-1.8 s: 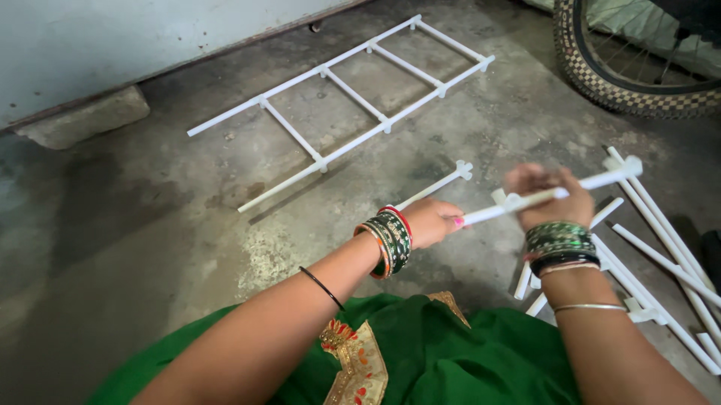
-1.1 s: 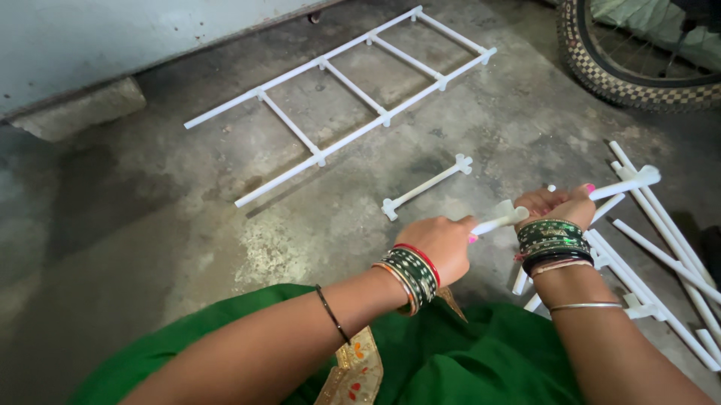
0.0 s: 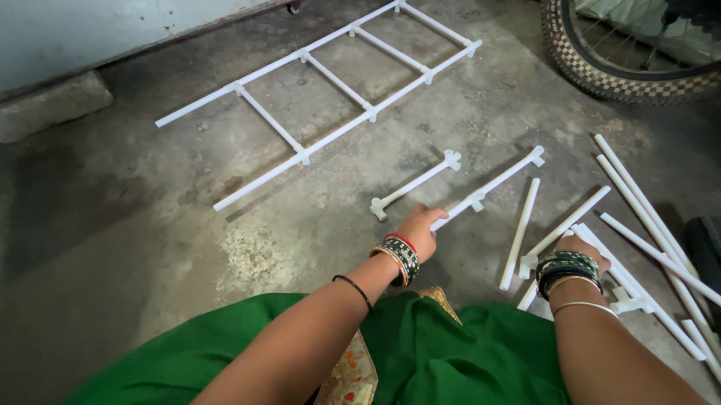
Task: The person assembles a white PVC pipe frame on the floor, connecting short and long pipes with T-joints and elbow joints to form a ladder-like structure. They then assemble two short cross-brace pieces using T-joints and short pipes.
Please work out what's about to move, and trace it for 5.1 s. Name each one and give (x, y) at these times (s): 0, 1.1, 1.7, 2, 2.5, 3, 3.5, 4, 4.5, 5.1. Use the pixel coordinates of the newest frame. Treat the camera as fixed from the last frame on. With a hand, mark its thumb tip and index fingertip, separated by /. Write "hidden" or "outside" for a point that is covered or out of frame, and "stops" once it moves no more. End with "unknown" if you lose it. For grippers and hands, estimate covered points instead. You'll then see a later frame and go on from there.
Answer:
white pipe with a joint at each end: (506, 175) (502, 157) (603, 161) (615, 178) (625, 170) (641, 150) (658, 118) (631, 142) (652, 163) (632, 205)
short white pipe: (452, 213) (449, 204) (524, 192) (527, 199) (532, 198) (531, 191) (530, 186) (525, 192) (531, 202) (516, 210)
white plastic pipe joint: hidden (424, 222) (460, 186) (456, 198) (463, 215) (468, 209) (462, 214) (473, 219) (467, 217) (446, 214)
left hand: (432, 233)/(448, 219) (424, 226)/(424, 212) (463, 198)/(475, 179) (451, 197)/(467, 185) (459, 232)/(473, 200) (471, 214)/(476, 198) (475, 218)/(471, 211) (481, 232)/(479, 210) (476, 207)/(473, 211) (455, 186)/(451, 202)
right hand: (546, 264)/(564, 250) (459, 213)/(450, 217) (519, 191)/(507, 191) (521, 195)/(507, 197) (524, 197)/(512, 199) (520, 195)/(510, 191) (513, 193)/(506, 192) (510, 194)/(502, 196) (542, 192)/(536, 188) (521, 198)/(512, 198)

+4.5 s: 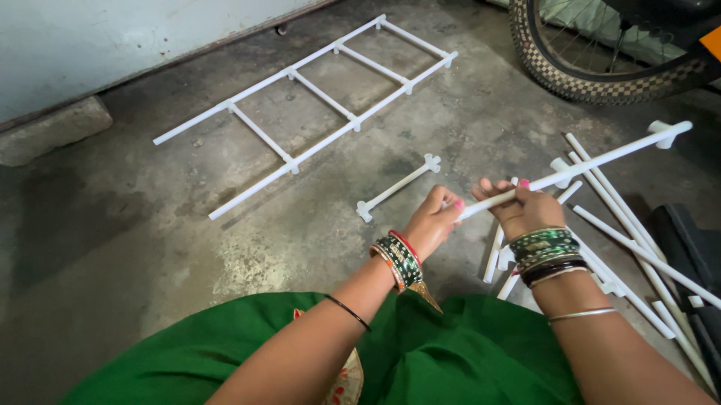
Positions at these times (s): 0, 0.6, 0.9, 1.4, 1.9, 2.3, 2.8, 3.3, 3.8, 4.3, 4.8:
white pipe with a joint at each end: (614, 154) (600, 193) (604, 171) (538, 176) (532, 178) stops
short white pipe: (509, 196) (496, 204) (488, 205) (471, 221) (458, 214) stops
white plastic pipe joint: (453, 214) (433, 213) (425, 213) (430, 236) (419, 229) hidden hidden hidden hidden hidden (416, 227)
short white pipe: (593, 266) (593, 266) (593, 266) (593, 266) (593, 266) (593, 266) (593, 266) (593, 266) (544, 227) (516, 178) (390, 207)
short white pipe: (510, 283) (510, 283) (510, 283) (510, 283) (510, 283) (508, 239) (518, 241) (508, 234) stops
left hand: (459, 202)/(456, 206) (438, 184)/(437, 200) (437, 210)/(435, 215) (445, 242)/(444, 238) (427, 238)/(423, 215) (428, 231)/(422, 214) (429, 227)/(426, 210) (435, 230)/(433, 214) (440, 229)/(438, 212) (448, 228)/(443, 210) (388, 224)/(383, 216)
right hand: (520, 187)/(514, 183) (501, 193)/(493, 194) (481, 202)/(477, 199) (488, 211)/(483, 213) (534, 255)/(547, 257) (523, 252)/(534, 246) (533, 237)/(538, 243) (554, 246)/(580, 255) (568, 256)/(588, 255) (518, 219)/(514, 214) (451, 216)/(448, 220)

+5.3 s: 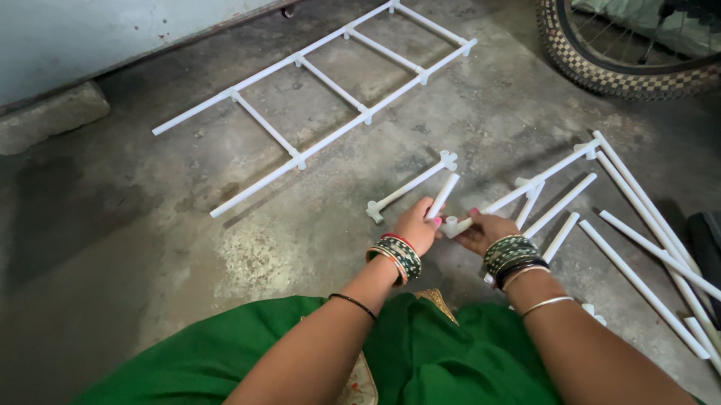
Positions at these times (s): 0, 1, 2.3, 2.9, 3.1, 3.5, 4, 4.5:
white pipe with a joint at each end: (557, 168) (572, 159) (677, 151) (682, 152) (685, 162) (693, 143) (593, 153) (565, 152)
short white pipe: (491, 208) (523, 185) (578, 187) (583, 194) (584, 200) (587, 187) (522, 194) (507, 195)
white plastic pipe joint: (453, 227) (492, 196) (512, 205) (518, 218) (517, 221) (517, 211) (480, 213) (476, 223)
short white pipe: (439, 201) (480, 213) (487, 220) (501, 231) (480, 242) (494, 226) (461, 230) (451, 242)
left hand: (439, 217)/(440, 205) (458, 223)/(457, 219) (474, 228)/(473, 224) (482, 243)/(484, 239) (481, 249)/(483, 240) (484, 234)/(482, 230) (452, 235)/(455, 225) (441, 240)/(444, 224)
right hand: (474, 210)/(468, 215) (513, 187)/(509, 186) (570, 177)/(555, 191) (579, 182)/(565, 206) (579, 189)/(563, 206) (588, 174)/(563, 198) (518, 193)/(498, 197) (531, 216)/(523, 219)

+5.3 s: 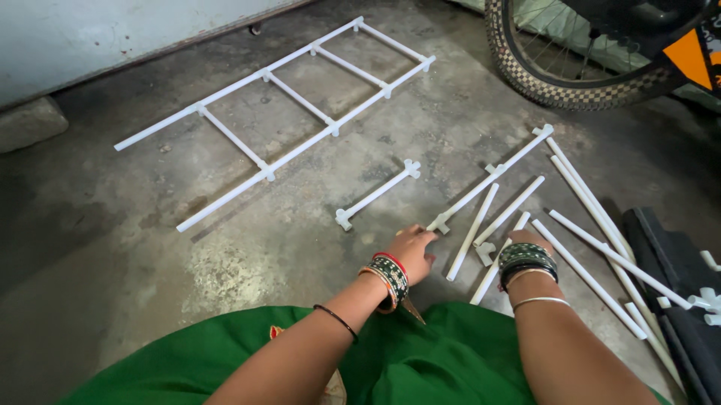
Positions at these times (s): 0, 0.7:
left hand: (433, 257)/(435, 237) (496, 266)/(503, 261)
right hand: (505, 237)/(507, 232) (549, 241)/(560, 236)

